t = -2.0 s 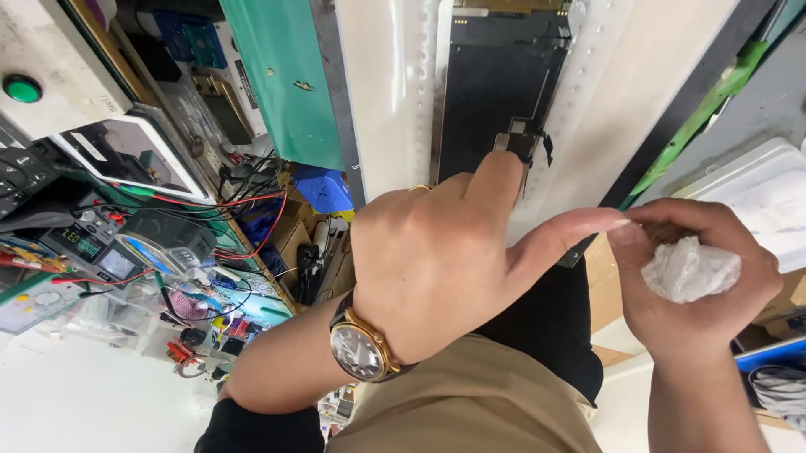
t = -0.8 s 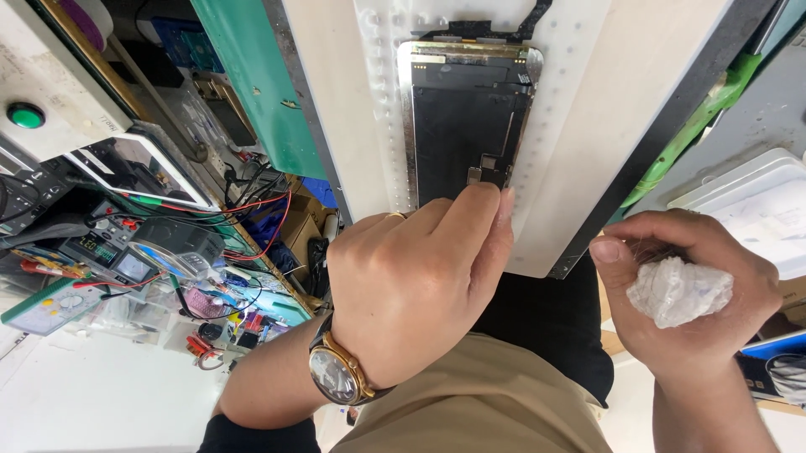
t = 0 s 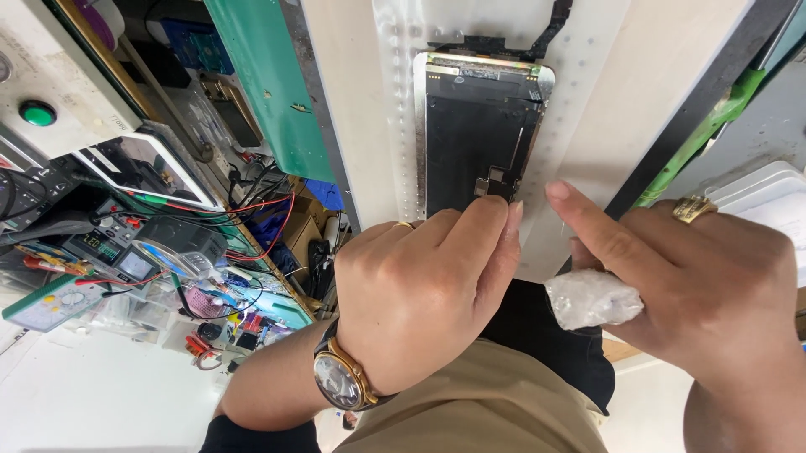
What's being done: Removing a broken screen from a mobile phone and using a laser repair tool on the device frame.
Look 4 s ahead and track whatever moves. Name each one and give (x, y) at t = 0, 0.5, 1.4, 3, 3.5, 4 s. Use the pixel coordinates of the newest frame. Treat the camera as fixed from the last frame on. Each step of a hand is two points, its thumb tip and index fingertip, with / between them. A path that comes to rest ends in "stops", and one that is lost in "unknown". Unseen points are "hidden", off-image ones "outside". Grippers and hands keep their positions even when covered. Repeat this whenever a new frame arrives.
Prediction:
black phone display panel: (479, 145) (460, 142) (447, 142) (418, 176) (391, 173) (361, 189)
crumpled white wad: (593, 299) (575, 268) (572, 262) (651, 282) hidden hidden
left hand: (511, 209)/(483, 245) (497, 215)/(477, 240) (475, 237)/(457, 255) (401, 269)/(389, 277) (354, 264)/(355, 275) (336, 278)/(339, 289)
right hand: (588, 231)/(560, 188) (666, 240)/(532, 150) (649, 219)/(529, 141) (572, 254)/(591, 153) unknown

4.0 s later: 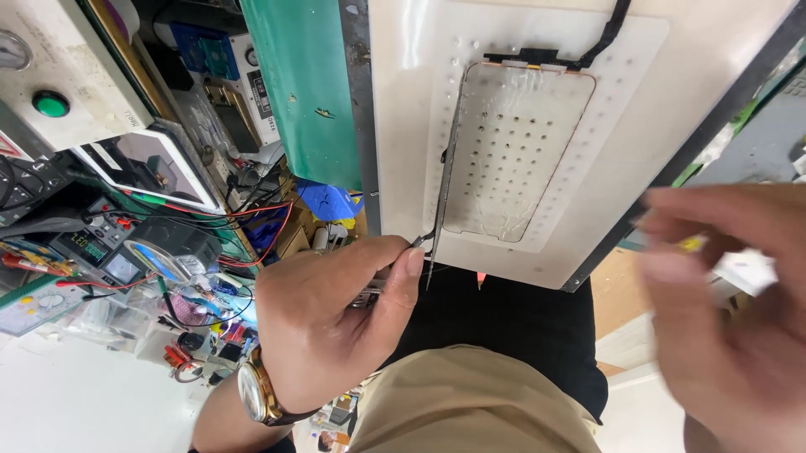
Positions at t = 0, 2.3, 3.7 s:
black phone display panel: (445, 179) (731, 274) (411, 266)
right hand: (658, 237)/(661, 198) outside (616, 259)/(615, 259)

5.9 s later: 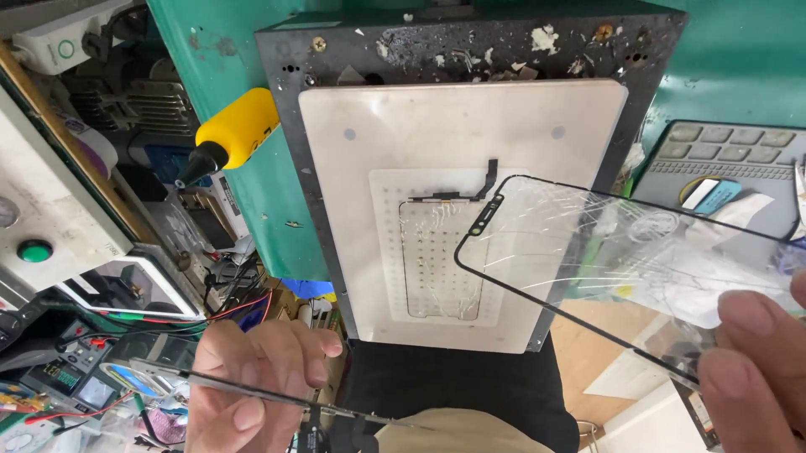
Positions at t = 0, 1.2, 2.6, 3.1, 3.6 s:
black phone display panel: (271, 396) outside outside outside outside
clear touch layer with flex cable: (442, 258) (442, 258) (442, 258) (444, 245) (445, 233)
left hand: (256, 401)/(252, 383) outside/(161, 443) outside outside outside

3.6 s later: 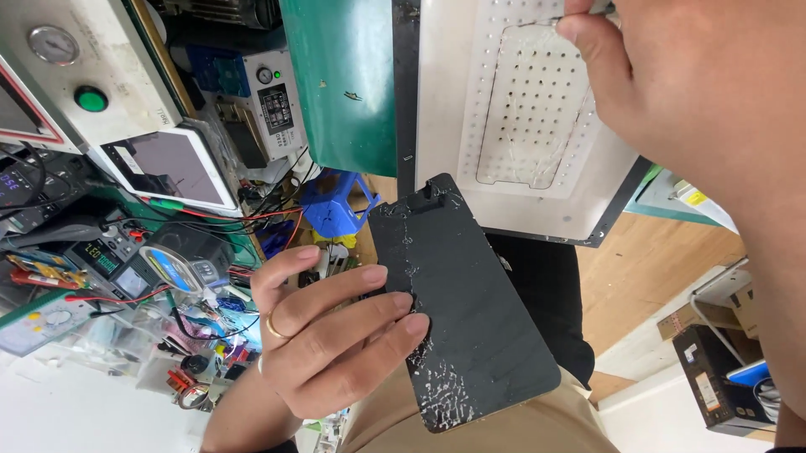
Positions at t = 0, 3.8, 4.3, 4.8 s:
black phone display panel: (460, 305) outside outside (516, 204)
clear touch layer with flex cable: (539, 103) hidden hidden outside
left hand: (414, 315)/(422, 328) outside outside (472, 194)/(449, 157)

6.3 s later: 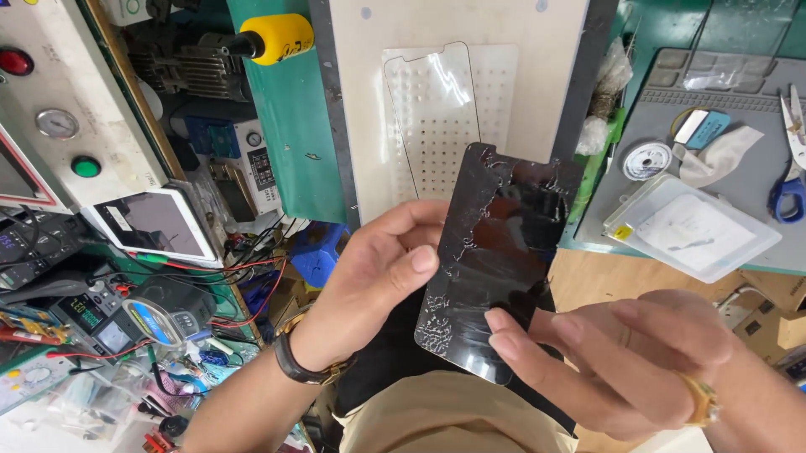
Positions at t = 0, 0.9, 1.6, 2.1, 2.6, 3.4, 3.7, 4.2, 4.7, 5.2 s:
black phone display panel: (495, 258) (461, 263) (406, 256) (325, 235) (270, 263) (305, 193) (299, 209) (307, 189) (307, 191) (290, 232)
cracked front glass with black border: (737, 38) (737, 38) (737, 38) (751, 13) outside outside outside outside (680, 4) outside
left hand: (429, 257)/(467, 216) (463, 289)/(457, 261) (352, 346)/(419, 156) (298, 155)/(385, 199) (251, 186)/(328, 231) (280, 126)/(344, 156) (295, 92)/(350, 117) (282, 133)/(345, 167) (288, 141)/(344, 180) (258, 175)/(333, 213)
right hand: (513, 325)/(501, 332) (508, 307)/(510, 304) (728, 131)/(711, 120) outside (787, 2)/outside (623, 32)/outside (611, 56)/outside (615, 42)/outside (670, 104)/outside unknown

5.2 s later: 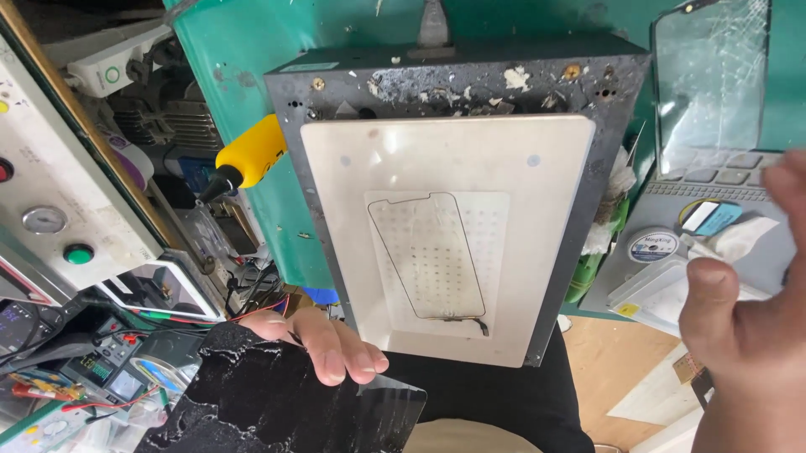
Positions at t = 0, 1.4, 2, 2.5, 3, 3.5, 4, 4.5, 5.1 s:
black phone display panel: (287, 400) outside outside outside outside outside outside outside (446, 388)
clear touch layer with flex cable: (429, 257) (429, 257) (429, 257) (429, 257) (429, 257) (415, 271) (523, 450) (654, 382) (662, 433)
left hand: (249, 321)/(333, 378) outside outside outside outside/(312, 396) outside/(266, 404) outside/(260, 399) outside/(383, 394) outside/(402, 428)

